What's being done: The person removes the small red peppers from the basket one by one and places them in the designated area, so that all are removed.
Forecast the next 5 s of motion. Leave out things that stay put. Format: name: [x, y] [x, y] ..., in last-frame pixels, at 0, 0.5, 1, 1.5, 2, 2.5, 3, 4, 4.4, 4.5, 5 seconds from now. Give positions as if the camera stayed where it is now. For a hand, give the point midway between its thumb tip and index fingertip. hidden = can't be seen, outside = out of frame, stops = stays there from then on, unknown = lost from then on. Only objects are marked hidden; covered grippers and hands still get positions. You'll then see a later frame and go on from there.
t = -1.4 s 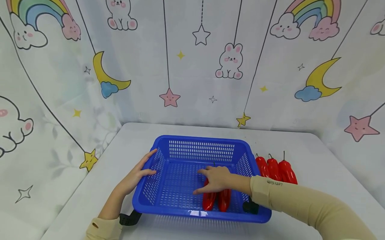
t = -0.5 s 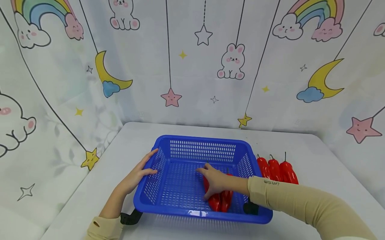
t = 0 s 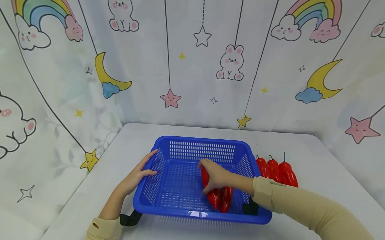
red pepper: [211, 189] [212, 178] [218, 171] [227, 167] [238, 165] [251, 164] [261, 162] [274, 162] [279, 162] [281, 162] [288, 164]
right hand: [201, 182] [203, 172] [209, 165] [219, 160] [230, 157] [243, 154] [253, 153] [267, 152] [272, 153] [274, 153] [283, 155]

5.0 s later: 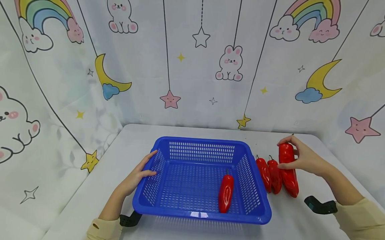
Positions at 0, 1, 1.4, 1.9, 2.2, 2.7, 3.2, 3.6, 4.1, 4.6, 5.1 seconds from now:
red pepper: [287, 164] [299, 167] [301, 169] [303, 168] [307, 168] [305, 175] [302, 180] stops
right hand: [282, 155] [295, 157] [297, 158] [300, 159] [305, 160] [303, 169] [300, 173] [298, 169] [297, 167] [301, 161] [298, 155]

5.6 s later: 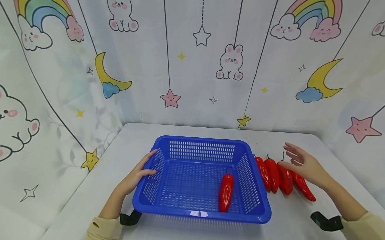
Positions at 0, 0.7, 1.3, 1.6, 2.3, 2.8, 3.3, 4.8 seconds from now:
right hand: [286, 154] [266, 156] [245, 161] [237, 167] [226, 180] [222, 185] [220, 187] [222, 181]

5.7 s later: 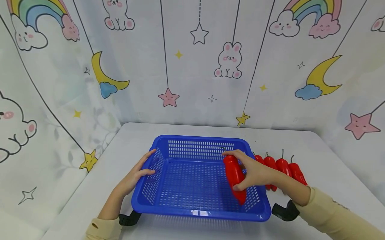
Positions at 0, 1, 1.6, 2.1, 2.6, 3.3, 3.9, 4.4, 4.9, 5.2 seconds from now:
red pepper: [235, 179] [256, 171] [273, 166] [287, 165] [297, 166] [310, 169] [315, 174] [312, 178] [309, 179] [307, 180]
right hand: [230, 171] [252, 164] [270, 159] [284, 158] [294, 158] [307, 161] [313, 167] [310, 172] [307, 173] [305, 175]

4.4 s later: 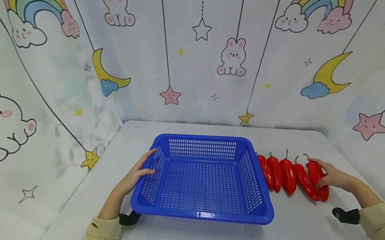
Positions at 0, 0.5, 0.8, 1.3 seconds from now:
right hand: [315, 174] [312, 175] [310, 176] [308, 176]

